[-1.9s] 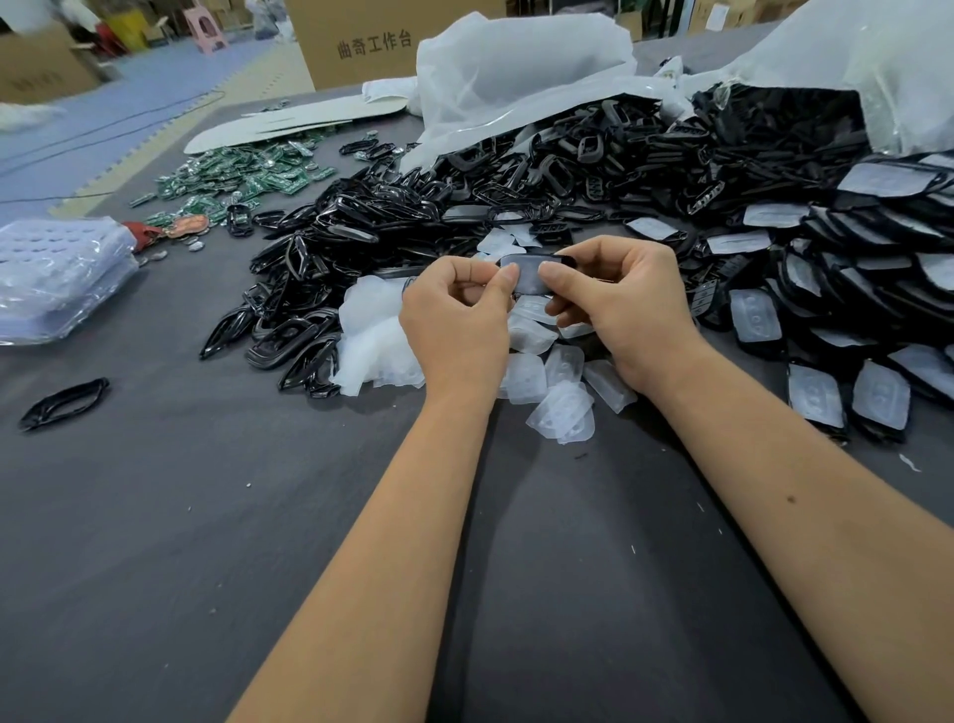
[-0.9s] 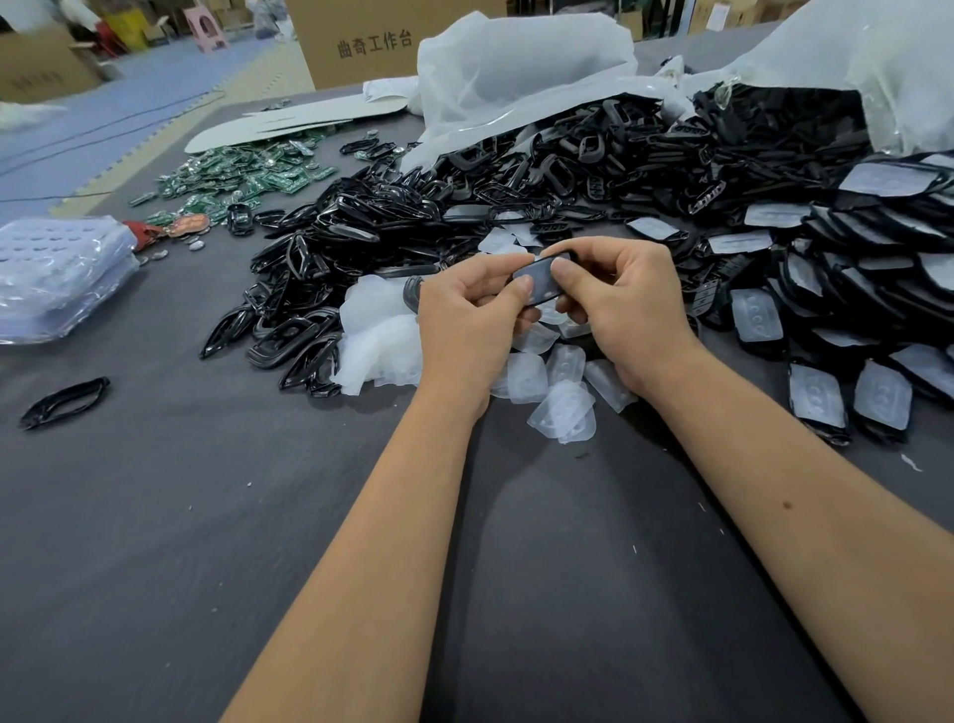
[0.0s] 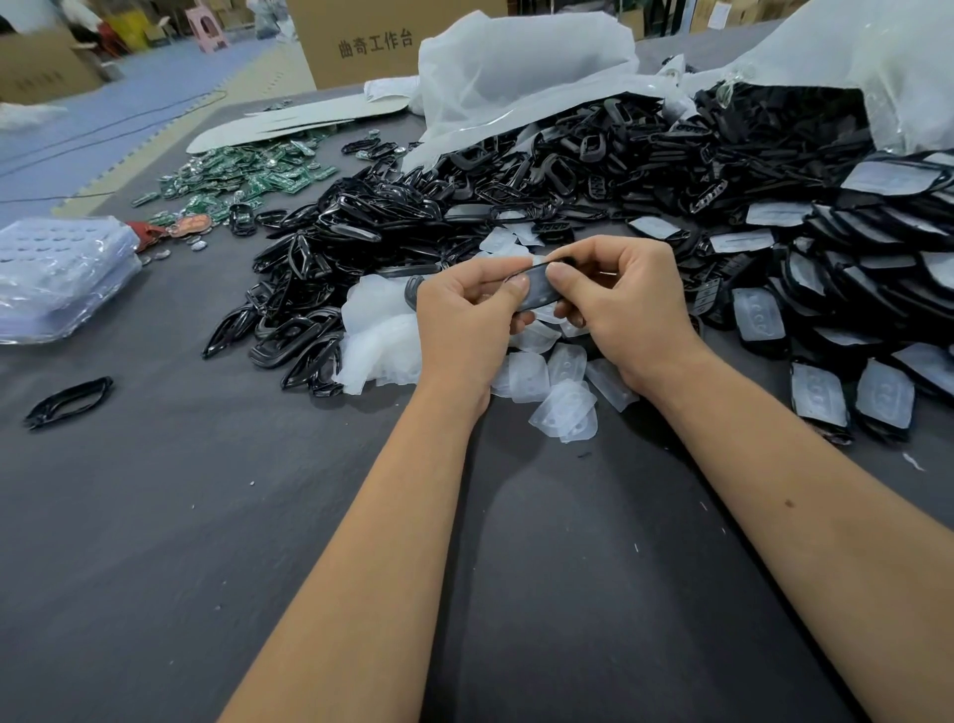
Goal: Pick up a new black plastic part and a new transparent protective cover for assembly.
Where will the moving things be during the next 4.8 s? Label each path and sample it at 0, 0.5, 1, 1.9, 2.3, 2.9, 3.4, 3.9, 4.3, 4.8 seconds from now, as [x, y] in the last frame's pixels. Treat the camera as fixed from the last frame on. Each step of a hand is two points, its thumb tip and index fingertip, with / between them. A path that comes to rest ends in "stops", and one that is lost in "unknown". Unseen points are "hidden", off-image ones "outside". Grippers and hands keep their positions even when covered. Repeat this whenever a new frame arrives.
black key fob shell with translucent cover: [540, 283] [534, 281] [535, 279] [529, 291] [511, 277] [527, 254] [520, 254] [522, 255] [527, 260] [529, 278]
left hand: [521, 285]/[533, 268] [508, 278]/[527, 266] [515, 281]/[527, 263] [516, 292]/[522, 274] [491, 280]/[501, 266] [514, 266]/[524, 258] [509, 261]/[524, 264] [508, 258]/[516, 265] [492, 248]/[513, 266] [522, 284]/[498, 266]
right hand: [552, 272]/[546, 272] [555, 265]/[547, 269] [547, 272]/[543, 266] [547, 277]/[537, 275] [520, 289]/[509, 265] [554, 266]/[531, 265] [549, 276]/[542, 246] [544, 283]/[542, 251] [556, 279]/[546, 263] [564, 254]/[549, 266]

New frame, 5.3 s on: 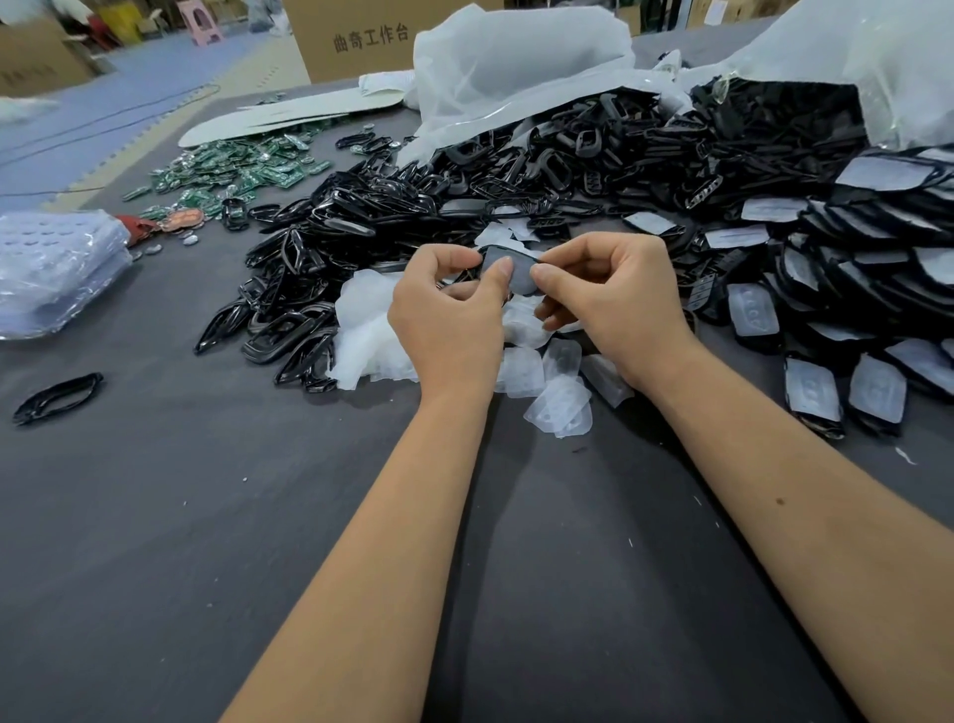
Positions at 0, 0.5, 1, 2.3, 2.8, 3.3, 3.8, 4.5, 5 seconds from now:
black key fob shell with translucent cover: [516, 270] [515, 273] [520, 276] [530, 276] [527, 275] [526, 270] [532, 269] [530, 277] [533, 279]
left hand: [502, 263]/[474, 264] [497, 264]/[485, 274] [498, 270]/[488, 277] [512, 282]/[504, 272] [503, 268]/[486, 274] [508, 278]/[502, 263] [517, 288]/[514, 265] [525, 286]/[520, 267] [523, 281]/[521, 265]
right hand: [535, 272]/[539, 276] [534, 274]/[536, 275] [532, 279]/[540, 278] [553, 271]/[542, 263] [543, 272]/[547, 266] [544, 276]/[541, 260] [551, 267]/[547, 258] [549, 275]/[543, 266] [549, 269]/[543, 268]

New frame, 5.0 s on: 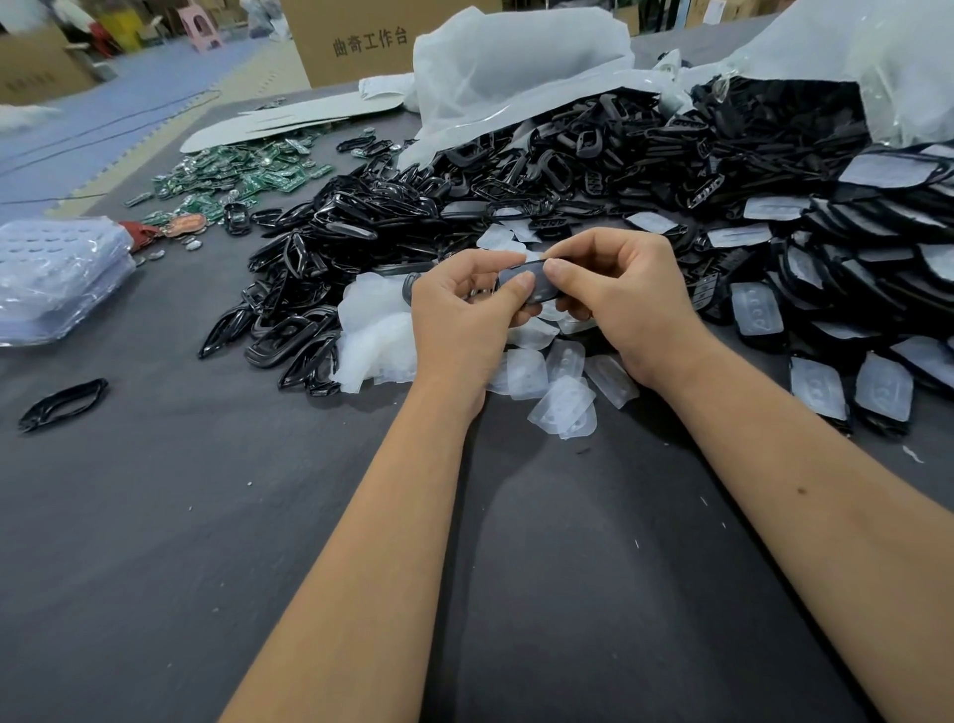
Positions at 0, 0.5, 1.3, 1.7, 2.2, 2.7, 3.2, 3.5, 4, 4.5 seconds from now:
black key fob shell with translucent cover: [535, 280] [528, 274] [530, 276] [531, 278] [527, 275] [534, 277] [535, 282] [514, 280] [528, 250] [516, 251]
left hand: [525, 283]/[522, 266] [512, 272]/[500, 258] [517, 275]/[514, 264] [521, 289]/[508, 271] [514, 279]/[504, 274] [516, 286]/[510, 278] [520, 291]/[511, 279] [497, 289]/[497, 280] [504, 258]/[507, 257] [497, 261]/[510, 266]
right hand: [551, 270]/[545, 269] [539, 274]/[545, 268] [548, 268]/[544, 266] [554, 268]/[542, 263] [541, 265]/[540, 268] [552, 268]/[545, 279] [556, 269]/[538, 277] [520, 284]/[514, 263] [546, 248]/[536, 265] [543, 271]/[531, 245]

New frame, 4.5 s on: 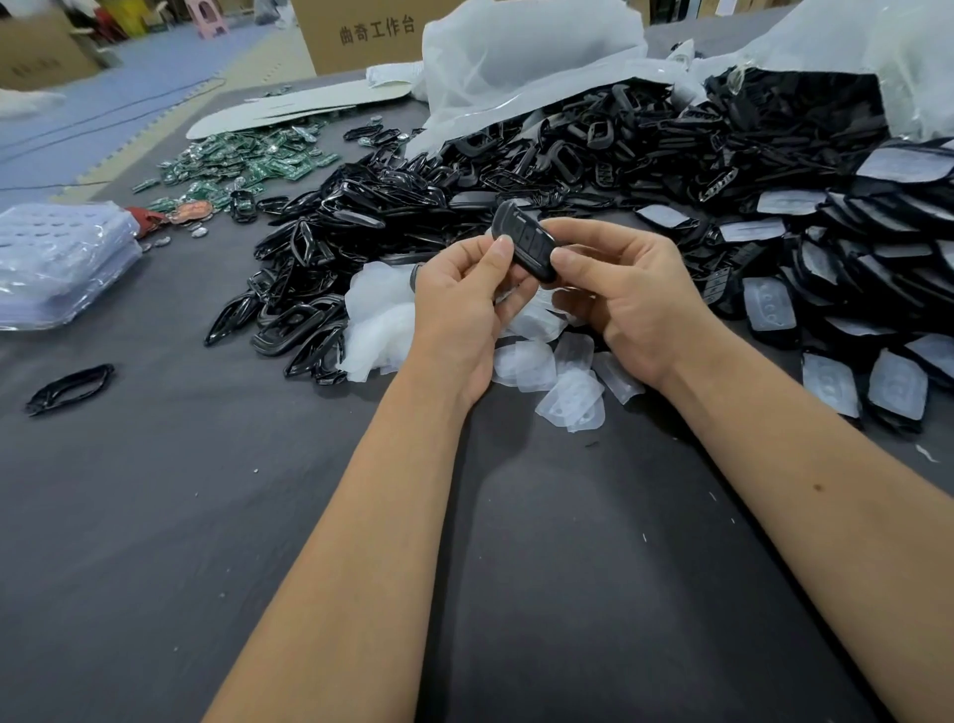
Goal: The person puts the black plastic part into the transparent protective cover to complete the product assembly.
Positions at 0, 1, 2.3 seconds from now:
black key fob shell with translucent cover: [526, 241] [532, 245] [836, 157]
left hand: [506, 251]/[520, 256] [509, 256]/[521, 242] [803, 201]/[837, 157]
right hand: [553, 262]/[542, 236] [562, 268]/[554, 230] [886, 153]/[854, 138]

